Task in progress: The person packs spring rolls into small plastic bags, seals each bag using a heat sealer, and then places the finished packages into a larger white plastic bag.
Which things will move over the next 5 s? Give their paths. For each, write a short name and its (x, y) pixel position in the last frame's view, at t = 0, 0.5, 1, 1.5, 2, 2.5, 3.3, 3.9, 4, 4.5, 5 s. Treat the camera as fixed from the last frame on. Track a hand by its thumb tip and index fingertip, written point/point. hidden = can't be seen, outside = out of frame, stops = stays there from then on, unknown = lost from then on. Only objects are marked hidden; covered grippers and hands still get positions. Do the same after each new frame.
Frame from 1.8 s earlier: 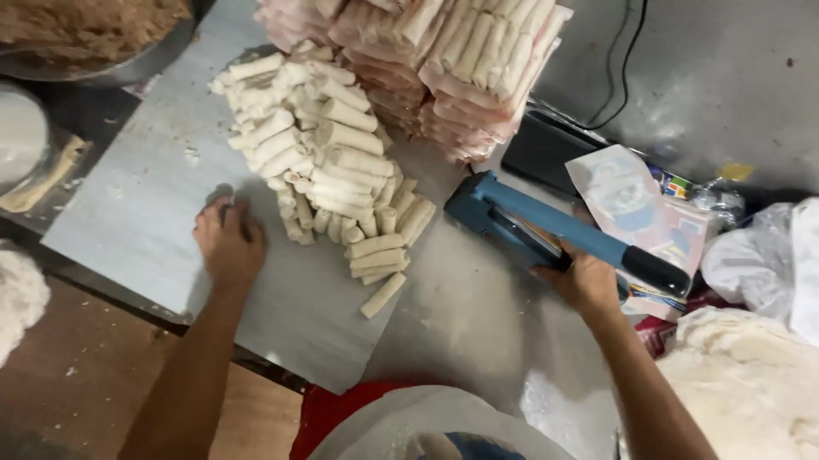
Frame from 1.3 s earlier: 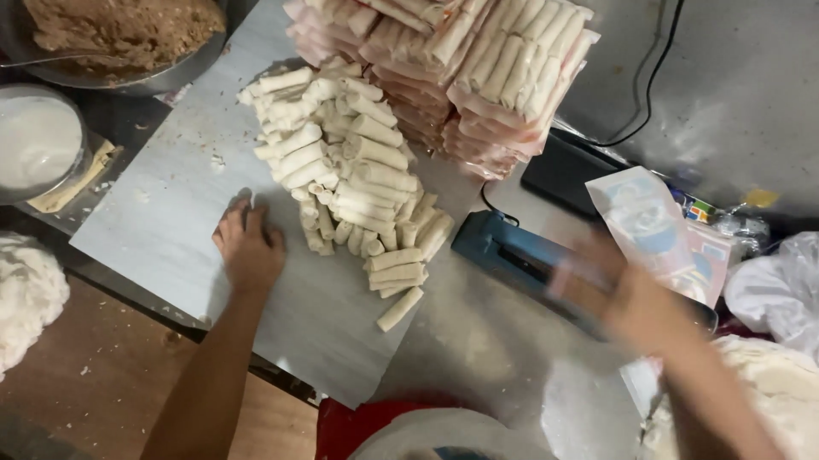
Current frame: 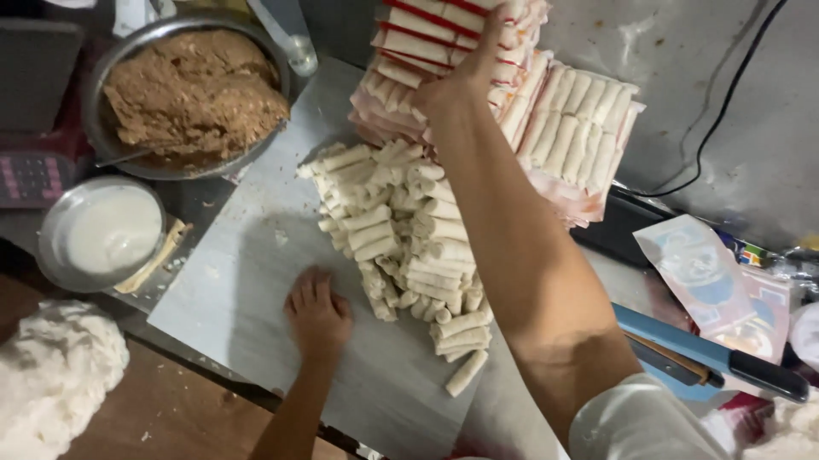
stack of bagged spring rolls: (454, 38) (464, 36) (535, 103) (627, 449) (579, 369) stops
clear bag of spring rolls: hidden hidden (552, 89) (637, 444) (640, 396) (672, 440) outside (653, 440) (639, 421) (635, 383) (644, 404)
left hand: (335, 294)/(328, 274) (332, 301)/(328, 278) (335, 296)/(324, 275) (583, 416)/(584, 372) (590, 360)/(562, 324) (609, 422)/(650, 394) outside/(671, 434) (673, 392)/(664, 394) (660, 353)/(644, 356) (709, 441)/(705, 376) outside/(708, 395)
right hand: (497, 2)/(452, 18) outside/(443, 14) (574, 124)/(538, 101) outside/(616, 415) outside/(648, 458) outside/(695, 431) outside/(671, 448) (700, 419)/(701, 416) (691, 383)/(697, 383) (649, 331)/(671, 324) (650, 350)/(686, 351)

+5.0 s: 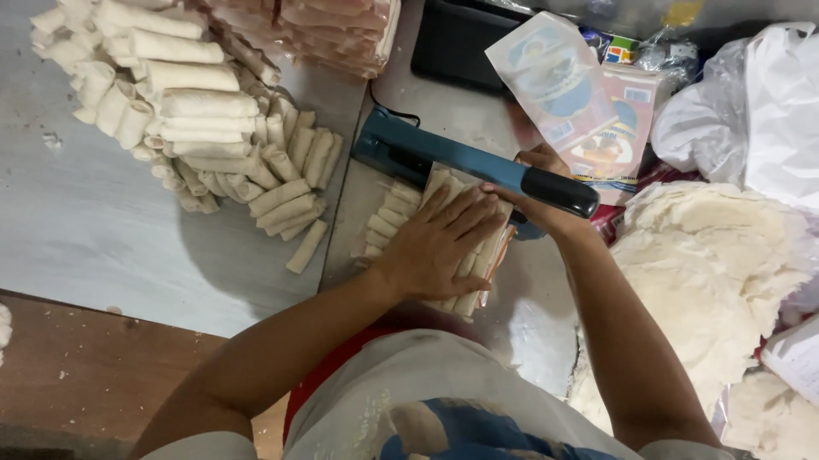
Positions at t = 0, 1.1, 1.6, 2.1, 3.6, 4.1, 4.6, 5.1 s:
blue heat sealer: (467, 166) (448, 162) (444, 154) (447, 157) (446, 168) (443, 160) (442, 162) (454, 171)
clear bag of spring rolls: hidden hidden hidden hidden (365, 323) (348, 336) (391, 332) (373, 336)
left hand: (499, 288)/(509, 215) (493, 279)/(505, 217) outside outside/(220, 15) (343, 346)/(364, 305) (349, 363)/(345, 303) (371, 352)/(379, 325) (372, 356)/(377, 314)
right hand: (485, 184)/(520, 177) (477, 178)/(503, 169) (478, 175)/(508, 169) (480, 174)/(508, 168) (501, 175)/(532, 186) (503, 180)/(527, 169) (501, 178)/(529, 173) (607, 170)/(562, 166)

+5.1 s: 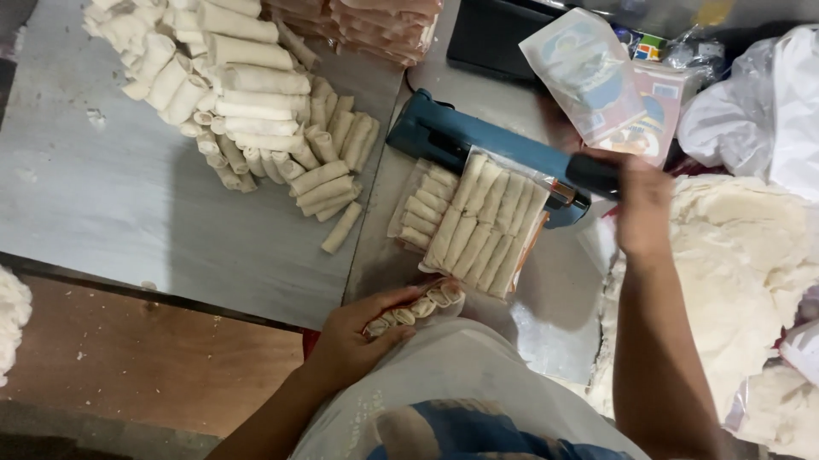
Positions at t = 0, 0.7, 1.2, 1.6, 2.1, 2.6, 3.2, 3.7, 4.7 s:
clear bag of spring rolls: (486, 222) (492, 238) (566, 295) (566, 295) (570, 297) (563, 289) stops
clear bag of spring rolls: (412, 310) (409, 312) (434, 307) (433, 303) (447, 304) (485, 276) (476, 223) (490, 217) (484, 219)
left hand: (412, 330)/(415, 291) (410, 327)/(416, 297) (414, 309)/(428, 300) (414, 308)/(427, 295) (427, 308)/(440, 296) (476, 280)/(484, 246) (463, 143)/(461, 154) (522, 270)/(537, 205) (473, 155)/(472, 137)
right hand: (640, 157)/(591, 155) (544, 228)/(571, 221) (527, 293)/(568, 257) (518, 292)/(557, 253) (513, 302)/(547, 257) (489, 299)/(499, 267) (517, 171)/(527, 178) (536, 153)/(561, 155) (508, 167)/(536, 159)

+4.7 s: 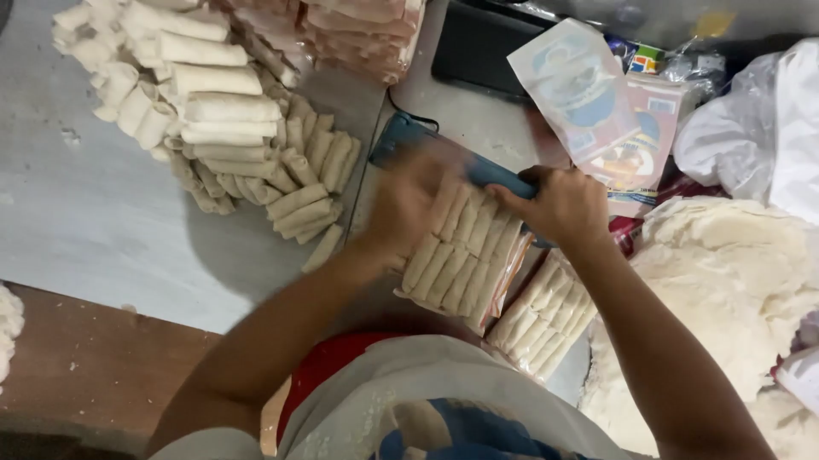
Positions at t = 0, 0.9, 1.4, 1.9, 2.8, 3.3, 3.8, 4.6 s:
blue heat sealer: (473, 170) (471, 161) (475, 168) (492, 178) stops
clear bag of spring rolls: (463, 250) (463, 250) (463, 250) (463, 250) (490, 284) (556, 323) (556, 324) (551, 332)
clear bag of spring rolls: hidden (273, 61) (393, 339) (388, 340) (390, 344) (393, 340) (395, 343) (477, 327)
left hand: (452, 185)/(451, 166) (235, 111)/(219, 98) (399, 379)/(400, 357) (383, 380)/(389, 337) (384, 371)/(394, 330) (390, 368)/(400, 333) (395, 367)/(404, 333) (466, 347)/(487, 311)
right hand: (493, 191)/(525, 179) (491, 185)/(530, 175) (506, 181)/(528, 174) (643, 169)/(604, 175) (554, 278)/(578, 264) (540, 318)/(574, 284) (515, 316)/(561, 277) (467, 348)/(506, 296)

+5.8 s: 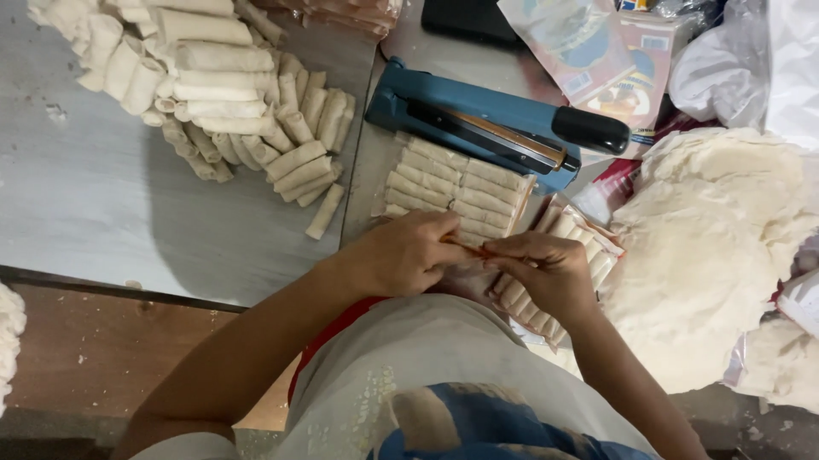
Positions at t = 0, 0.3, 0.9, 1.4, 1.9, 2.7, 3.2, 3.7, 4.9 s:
blue heat sealer: (484, 124) (484, 124) (484, 124) (484, 124) (471, 112) (461, 110) (463, 109) (469, 107) (489, 112)
clear bag of spring rolls: (471, 262) (467, 236) (460, 192) (475, 184) (471, 189) stops
clear bag of spring rolls: hidden hidden hidden hidden outside outside outside (432, 278) (417, 282)
left hand: (445, 260)/(465, 264) (459, 238)/(457, 217) (428, 118)/(431, 117) (509, 230)/(522, 162) (510, 222)/(522, 159) outside outside (424, 300)/(445, 267) (393, 299)/(405, 280)
right hand: (484, 266)/(490, 246) (491, 242)/(500, 233) (505, 123)/(516, 130) (519, 138)/(543, 135) (503, 115)/(542, 125) (495, 130)/(530, 121) (490, 127)/(528, 119) (512, 102)/(527, 101) (531, 143)/(534, 152)

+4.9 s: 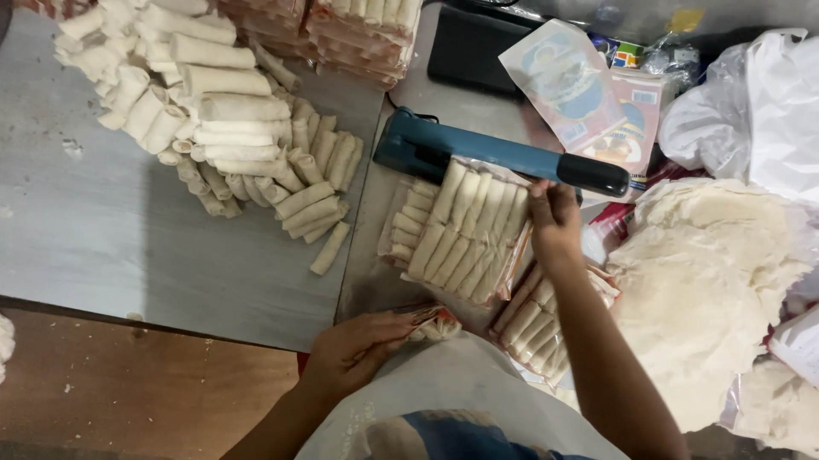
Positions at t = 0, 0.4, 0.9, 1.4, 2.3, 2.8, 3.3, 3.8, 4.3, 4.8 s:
blue heat sealer: (493, 155) (493, 155) (493, 155) (493, 155) (493, 155) (493, 155) (493, 155) (493, 155) (493, 155) (469, 156)
clear bag of spring rolls: (470, 230) (564, 306) stops
clear bag of spring rolls: (420, 326) (413, 332) (418, 333) (413, 333) (442, 321) (474, 299) (460, 267) (471, 231) stops
left hand: (397, 344)/(409, 326) (398, 348)/(411, 323) (403, 349)/(415, 324) (401, 351)/(411, 322) (422, 330)/(435, 320) (458, 302)/(469, 270) (472, 208)/(472, 209) (497, 241)/(501, 192) (512, 266)/(521, 208) (509, 265)/(515, 205)
right hand: (530, 190)/(532, 198) (621, 275)/(635, 274) (527, 300)/(569, 263) (523, 305)/(577, 266) (517, 308)/(573, 266) (478, 316)/(489, 280) (507, 231)/(513, 229) (503, 170)/(532, 180) (627, 97)/(608, 118) (515, 167)/(544, 159)

